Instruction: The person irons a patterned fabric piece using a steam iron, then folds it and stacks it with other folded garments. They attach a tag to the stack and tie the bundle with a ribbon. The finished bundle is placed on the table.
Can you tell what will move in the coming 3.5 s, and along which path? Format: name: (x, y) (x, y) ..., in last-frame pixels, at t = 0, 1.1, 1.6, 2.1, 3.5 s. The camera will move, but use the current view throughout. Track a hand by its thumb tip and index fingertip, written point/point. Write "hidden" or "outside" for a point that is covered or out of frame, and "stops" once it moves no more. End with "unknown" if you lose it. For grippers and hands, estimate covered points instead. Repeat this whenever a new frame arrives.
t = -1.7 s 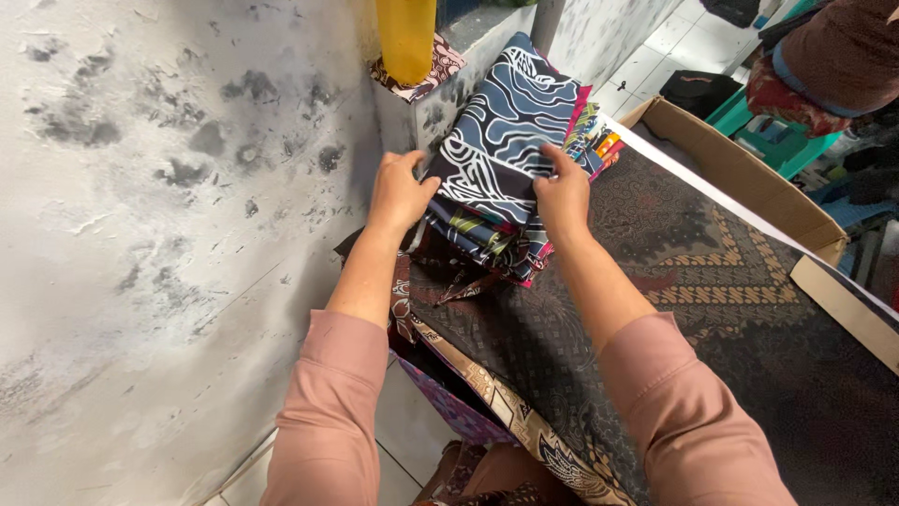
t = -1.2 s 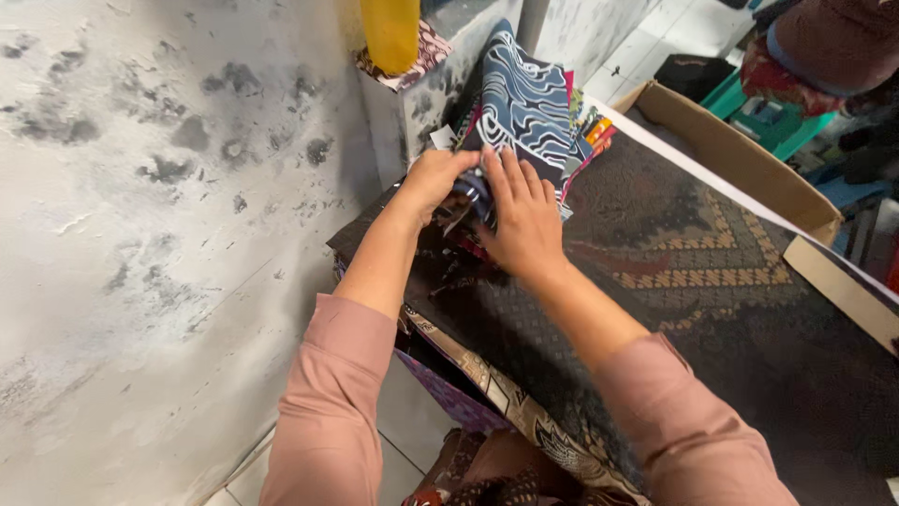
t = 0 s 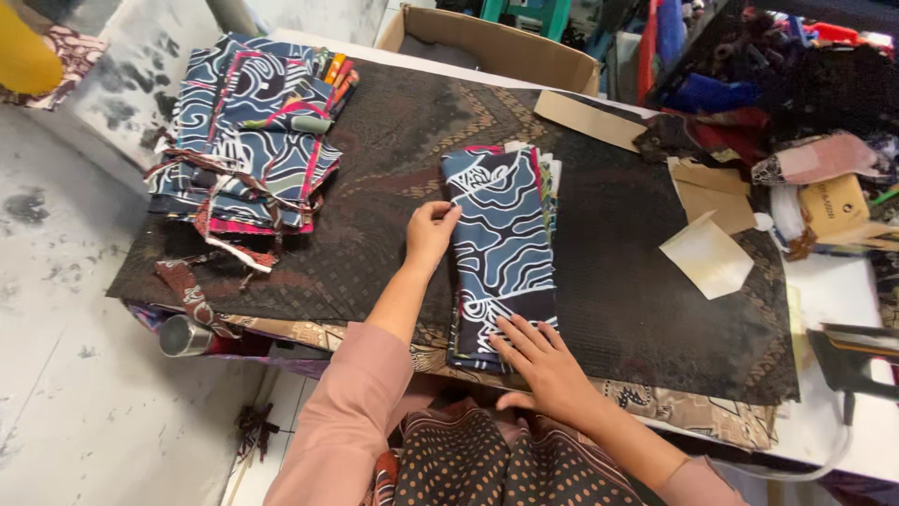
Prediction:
narrow folded blue wave-patterned fabric stack: (501, 256) (524, 254) (524, 260) stops
left hand: (458, 206)/(447, 202) (481, 298)/(461, 282) (479, 315)/(463, 298) (478, 312)/(466, 285) (305, 229)/(242, 237)
right hand: (501, 396)/(494, 335) (530, 344)/(519, 319) (516, 370)/(512, 335) (517, 370)/(502, 336) (561, 314)/(585, 282)

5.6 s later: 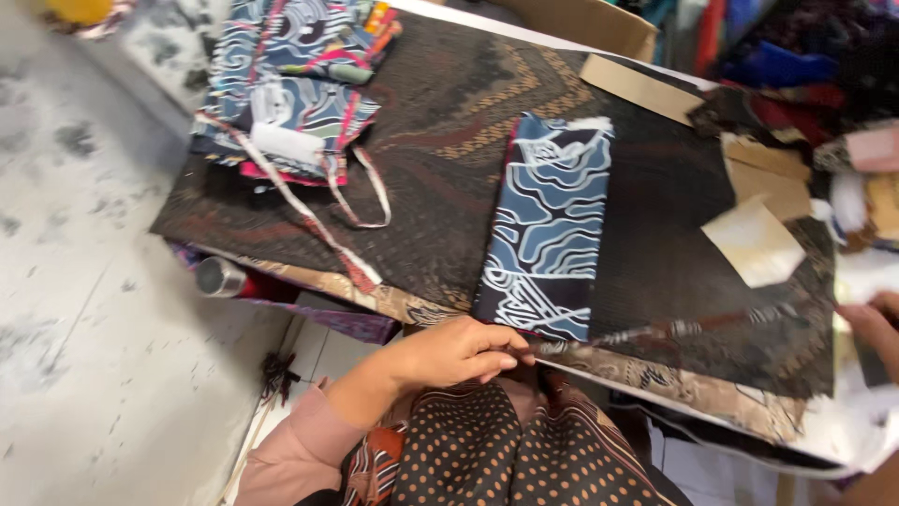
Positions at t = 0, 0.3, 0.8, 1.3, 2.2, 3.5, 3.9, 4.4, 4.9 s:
narrow folded blue wave-patterned fabric stack: (548, 228) (548, 228) (551, 230) (536, 279) stops
dark brown fabric ribbon with tag: (660, 332) (701, 341) (680, 347) (584, 296) (506, 265) (509, 275) (499, 267) (533, 271) (528, 272)
left hand: (509, 365)/(525, 361) (551, 385)/(556, 375) (516, 366)/(517, 363) (420, 264)/(419, 256) (556, 224)/(574, 198) (436, 274)/(435, 280) (524, 315)/(529, 287) (542, 334)/(550, 289) (472, 267)/(464, 260)

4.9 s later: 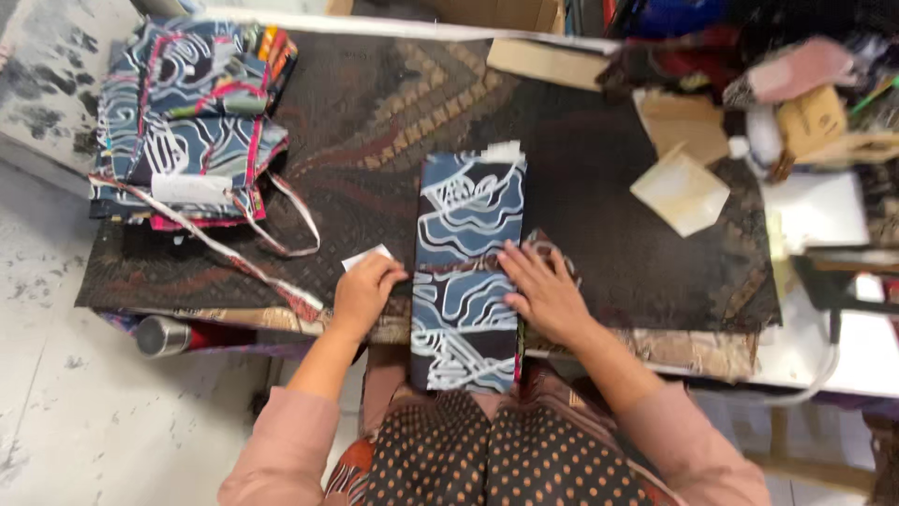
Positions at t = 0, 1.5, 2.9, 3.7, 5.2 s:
narrow folded blue wave-patterned fabric stack: (471, 270) (471, 270) (471, 269) (337, 109) (294, 183)
wide blue patterned fabric pile with pink edges: (190, 124) (190, 124) (190, 124) (190, 124) (365, 293)
tied multicolored fabric bundle with tags: (277, 49) (277, 49) (277, 49) (277, 49) (299, 84)
dark brown fabric ribbon with tag: (471, 264) (466, 250) (467, 259) (327, 102) (259, 163)
white and red fabric ribbon with tag: (211, 242) (211, 242) (211, 242) (179, 268) (183, 262)
left hand: (409, 274)/(401, 269) (477, 261)/(474, 257) (433, 269)/(423, 265) (385, 303)/(375, 304) (276, 283)/(266, 284)
right hand: (504, 298)/(500, 253) (478, 218)/(468, 188) (514, 241)/(524, 235) (383, 116)/(370, 27) (387, 207)/(381, 211)

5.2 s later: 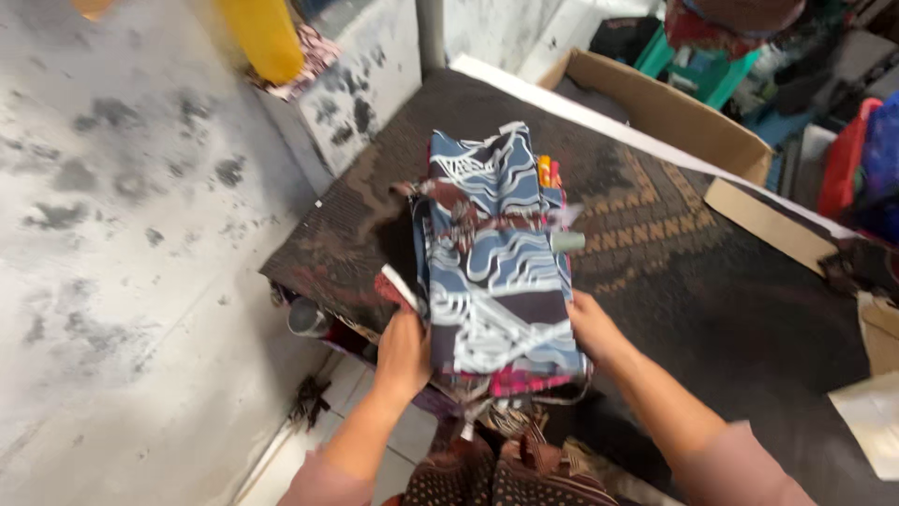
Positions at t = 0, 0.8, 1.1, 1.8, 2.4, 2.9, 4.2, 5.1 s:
narrow folded blue wave-patterned fabric stack: (494, 249) (496, 286) (503, 272) (509, 259) (521, 255) (535, 219) (868, 405) (680, 374)
wide blue patterned fabric pile with pink edges: (506, 377) (566, 335) (566, 335) (566, 335) (475, 320) (529, 260) (725, 381) (617, 337)
tied multicolored fabric bundle with tags: (549, 174) (562, 228) stops
dark brown fabric ribbon with tag: (478, 221) (479, 268) (487, 266) (474, 226) (507, 239) (495, 195) (826, 401) (659, 345)
white and red fabric ribbon with tag: (405, 292) (598, 373) (664, 463) (668, 479) (668, 479) (668, 479) hidden (820, 466)
left hand: (428, 322)/(419, 318) (292, 301)/(267, 317) (425, 347)/(439, 349) (432, 307)/(430, 303) (425, 370)/(429, 326) (437, 260)/(463, 269) (754, 411)/(738, 307) (629, 351)/(611, 347)
right hand: (550, 300)/(538, 298) (633, 372)/(638, 287) (519, 368)/(506, 337) (562, 341)/(553, 317) (523, 360)/(523, 317) (579, 316)/(581, 285) outside/(831, 489) (725, 435)/(752, 398)

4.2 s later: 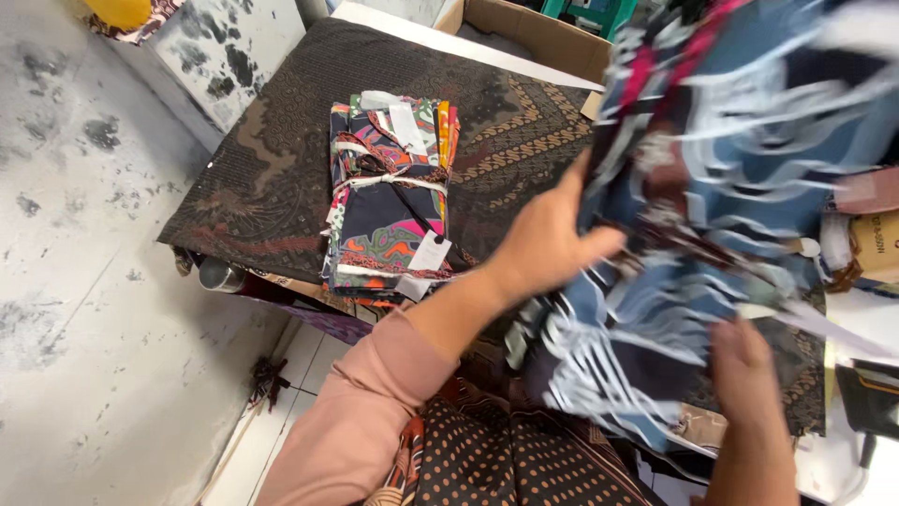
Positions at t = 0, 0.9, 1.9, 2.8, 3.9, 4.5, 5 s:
narrow folded blue wave-patterned fabric stack: (695, 225) (573, 251) (573, 251) (573, 251) hidden hidden hidden
wide blue patterned fabric pile with pink edges: (597, 239) (577, 182) stops
tied multicolored fabric bundle with tags: (389, 200) (389, 200) (396, 192) (381, 168) (586, 250) (595, 252) (595, 252)
dark brown fabric ribbon with tag: (674, 236) (560, 236) (560, 236) (560, 236) hidden hidden hidden
left hand: (601, 243)/(582, 159) (522, 236)/(509, 237) (405, 213)/(395, 193) (393, 319)/(389, 311) (537, 272)/(516, 242) (569, 293)/(577, 240) (570, 294)/(581, 239)
right hand: (709, 324)/(699, 318) (605, 287)/(623, 251) (526, 273)/(523, 243) (406, 172)/(423, 153) (616, 256)/(618, 247) (620, 195)/(622, 195) (724, 284)/(713, 277)

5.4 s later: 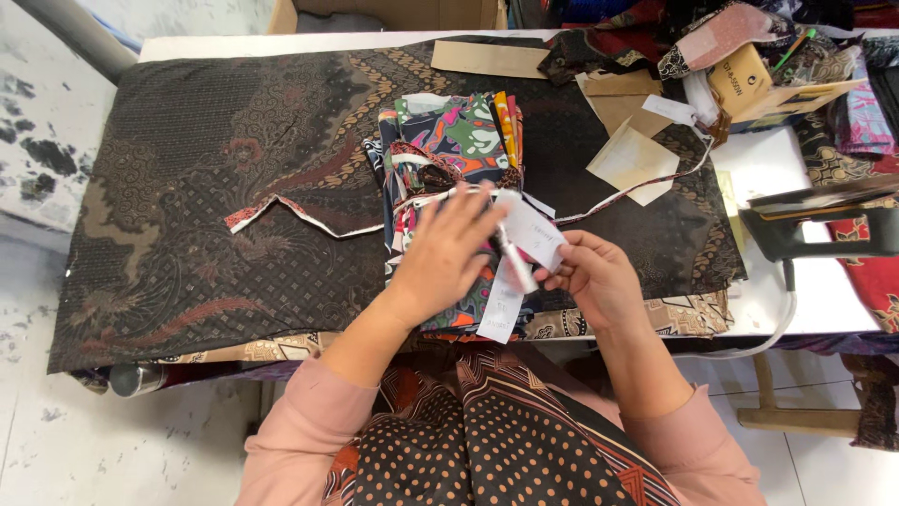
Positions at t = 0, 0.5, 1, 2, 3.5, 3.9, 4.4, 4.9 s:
white and red fabric ribbon with tag: (379, 228) (379, 228) (385, 222) (450, 176) (465, 193) (476, 187) (490, 186) (459, 177)
left hand: (481, 258)/(496, 208) (477, 241)/(496, 224) (360, 224)/(354, 197) (426, 88)/(422, 76) (355, 221)/(352, 224) (455, 158)/(462, 168) (486, 195)/(471, 186) (477, 180)/(475, 188)
right hand: (567, 246)/(552, 243) (552, 245)/(539, 242) (585, 206)/(590, 199) (469, 161)/(445, 145) (528, 197)/(533, 207) (525, 196)/(532, 207) (526, 167)/(536, 183) (490, 188)/(476, 167)

